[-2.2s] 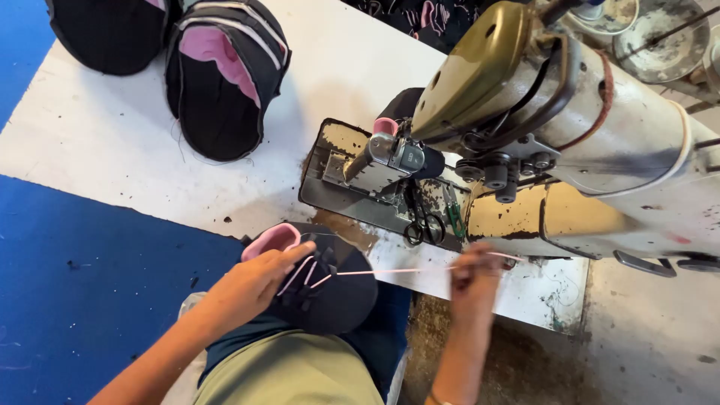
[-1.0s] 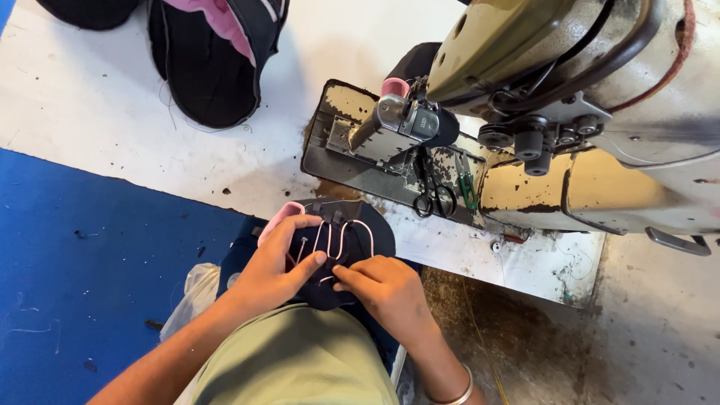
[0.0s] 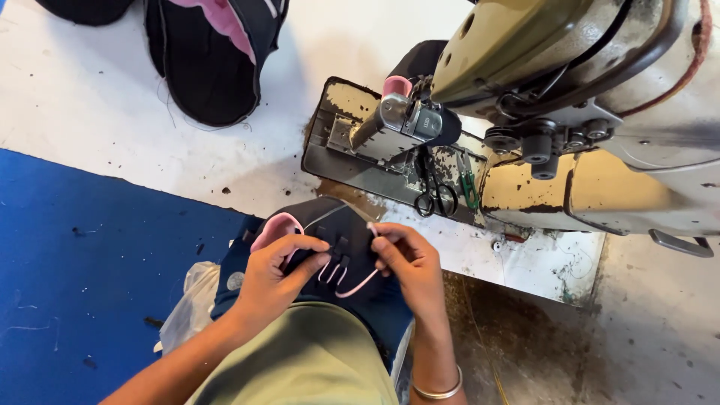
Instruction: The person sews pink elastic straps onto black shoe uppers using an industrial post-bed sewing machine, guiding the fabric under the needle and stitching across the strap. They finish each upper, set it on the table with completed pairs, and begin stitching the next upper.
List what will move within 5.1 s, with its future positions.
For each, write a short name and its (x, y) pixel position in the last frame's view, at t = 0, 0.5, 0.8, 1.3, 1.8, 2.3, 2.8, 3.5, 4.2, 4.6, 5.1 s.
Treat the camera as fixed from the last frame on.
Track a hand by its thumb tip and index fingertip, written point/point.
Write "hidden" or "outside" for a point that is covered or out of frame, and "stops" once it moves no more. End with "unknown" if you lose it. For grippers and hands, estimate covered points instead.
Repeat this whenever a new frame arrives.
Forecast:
black shoe upper with pink lining and laces: (332, 250) (332, 245) (331, 246) (327, 244) (338, 248) (341, 249) (343, 255) (344, 249) (347, 234) (342, 248) (341, 259)
left hand: (324, 259)/(321, 247) (320, 254)/(325, 246) (322, 260)/(326, 250) (325, 263)/(329, 252) (311, 270)/(328, 226) (317, 252)/(323, 240) (328, 295)/(328, 241) (317, 266)/(322, 218) (322, 252)/(328, 231) (323, 263)/(332, 233) (323, 275)/(337, 246)
right hand: (383, 240)/(380, 230) (363, 252)/(365, 247) (354, 249)/(357, 244) (352, 251)/(354, 244) (436, 214)/(434, 213) (349, 275)/(346, 264) (348, 287)/(349, 277) (332, 290)/(329, 277) (360, 248)/(359, 242) (349, 253)/(349, 247) (348, 260)/(361, 253)

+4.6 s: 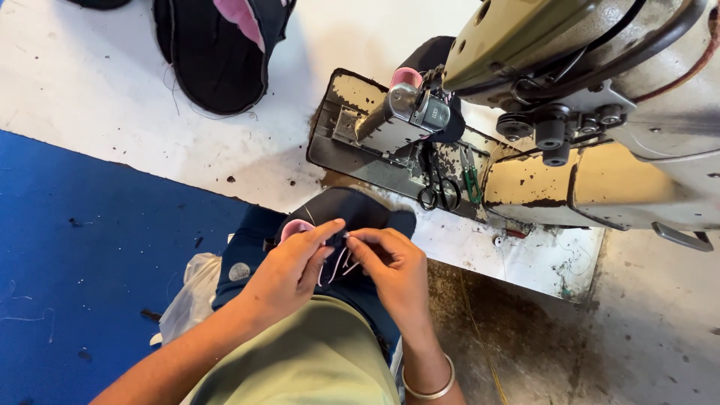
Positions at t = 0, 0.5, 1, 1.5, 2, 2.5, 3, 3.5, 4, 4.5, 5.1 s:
black shoe upper with pink lining and laces: (347, 239) (345, 248) (345, 249) (341, 261) (344, 343) (366, 384) (395, 364) (406, 381) (405, 350) (406, 308) (426, 144)
left hand: (327, 253)/(337, 222) (327, 265)/(341, 236) (331, 259)/(337, 229) (329, 275)/(341, 246) (332, 318)/(336, 308) (374, 362)/(380, 358) (390, 369)/(377, 319) (388, 345)/(398, 326) (400, 309)/(397, 292) (408, 272)/(411, 254) (434, 89)/(432, 66)
right hand: (354, 243)/(353, 237) (353, 250)/(365, 243) (359, 255)/(362, 245) (352, 267)/(355, 255) (361, 320)/(381, 329) (369, 354)/(373, 342) (493, 302)/(488, 297) (423, 356)/(421, 346) (425, 317)/(424, 307) (424, 267)/(414, 250) (448, 117)/(465, 112)

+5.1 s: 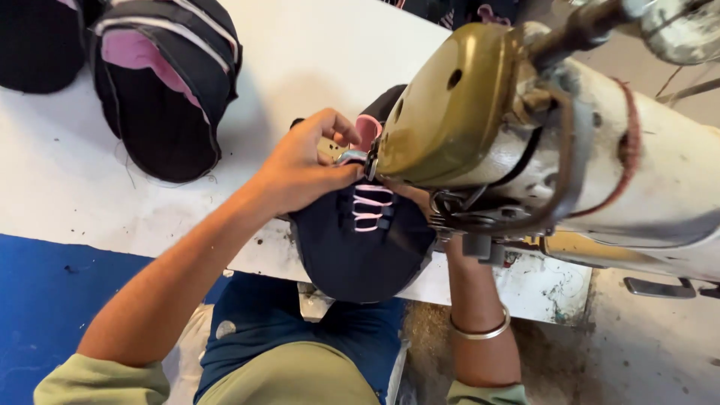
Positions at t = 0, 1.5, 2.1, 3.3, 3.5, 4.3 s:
black shoe upper with pink lining and laces: (362, 219) (358, 231) (355, 236) (360, 219) (352, 213) (332, 226)
left hand: (358, 169)/(356, 143) (351, 175)/(352, 167) (345, 180)/(346, 172) (349, 160)/(351, 154) (342, 144)/(328, 149) (374, 96)/(371, 58)
right hand: (387, 184)/(407, 174) (602, 282)/(644, 294) (571, 263)/(630, 288) (551, 261)/(601, 280) (591, 276)/(630, 290) (417, 257)/(391, 263)

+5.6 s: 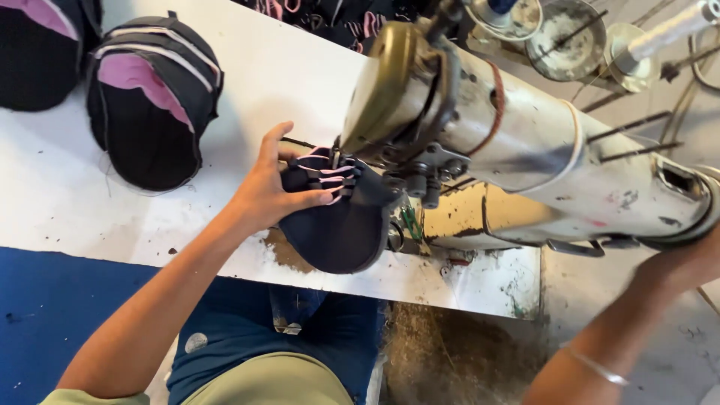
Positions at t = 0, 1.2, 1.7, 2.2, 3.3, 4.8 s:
black shoe upper with pink lining and laces: (335, 205) (326, 127) stops
black shoe upper with pink lining and laces: (148, 121) (148, 121) (116, 143) (249, 239) (268, 304) (263, 294)
left hand: (326, 199)/(290, 125) (207, 142)/(158, 125) (185, 134)/(151, 109) (224, 289)/(237, 305) (234, 311)/(245, 269) (260, 315)/(252, 272)

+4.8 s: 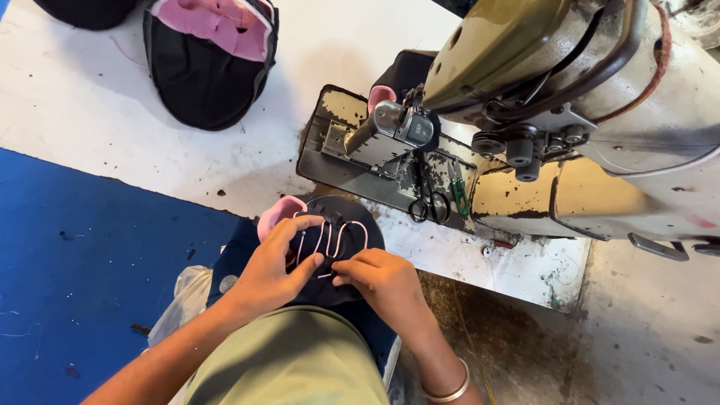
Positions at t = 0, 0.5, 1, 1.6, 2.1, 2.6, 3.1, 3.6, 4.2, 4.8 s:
left hand: (322, 265)/(318, 222) (312, 254)/(311, 201) (323, 279)/(333, 232) (324, 253)/(330, 246) (319, 253)/(326, 247) (319, 255)/(326, 247) (323, 259)/(331, 248) (311, 278)/(334, 232) (317, 245)/(325, 228) (322, 293)/(332, 234)
right hand: (341, 280)/(338, 265) (346, 262)/(348, 254) (435, 223)/(430, 223) (359, 247)/(362, 240) (361, 246)/(364, 243) (358, 246)/(361, 242) (356, 246)/(360, 238) (363, 240)/(365, 235) (343, 279)/(344, 270) (343, 286)/(344, 278)

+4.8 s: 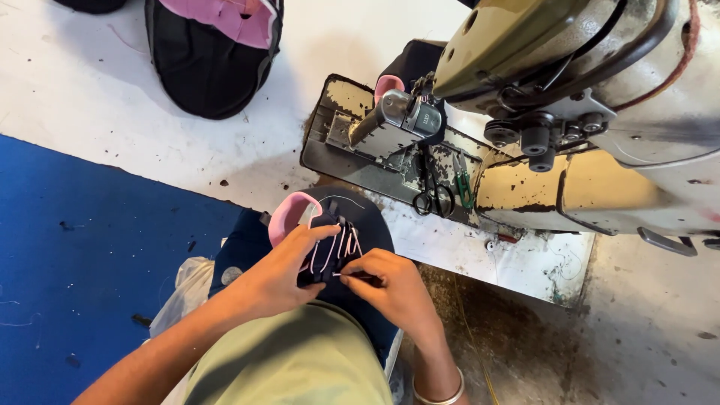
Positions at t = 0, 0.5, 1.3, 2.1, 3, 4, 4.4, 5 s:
black shoe upper with pink lining and laces: (335, 240) (336, 242) (337, 244) (340, 242) (334, 251) (342, 290) (340, 292) (342, 299)
left hand: (324, 289)/(334, 229) (322, 279)/(334, 227) (325, 257)/(325, 202) (327, 270)/(333, 221) (334, 258)/(341, 238) (335, 265)/(338, 221) (328, 265)/(343, 226) (343, 268)/(343, 240)
right hand: (346, 282)/(347, 273) (339, 284)/(340, 269) (399, 244)/(397, 246) (382, 235)/(381, 231) (353, 252)/(361, 242) (367, 252)/(364, 241) (359, 265)/(353, 250) (373, 263)/(376, 235)

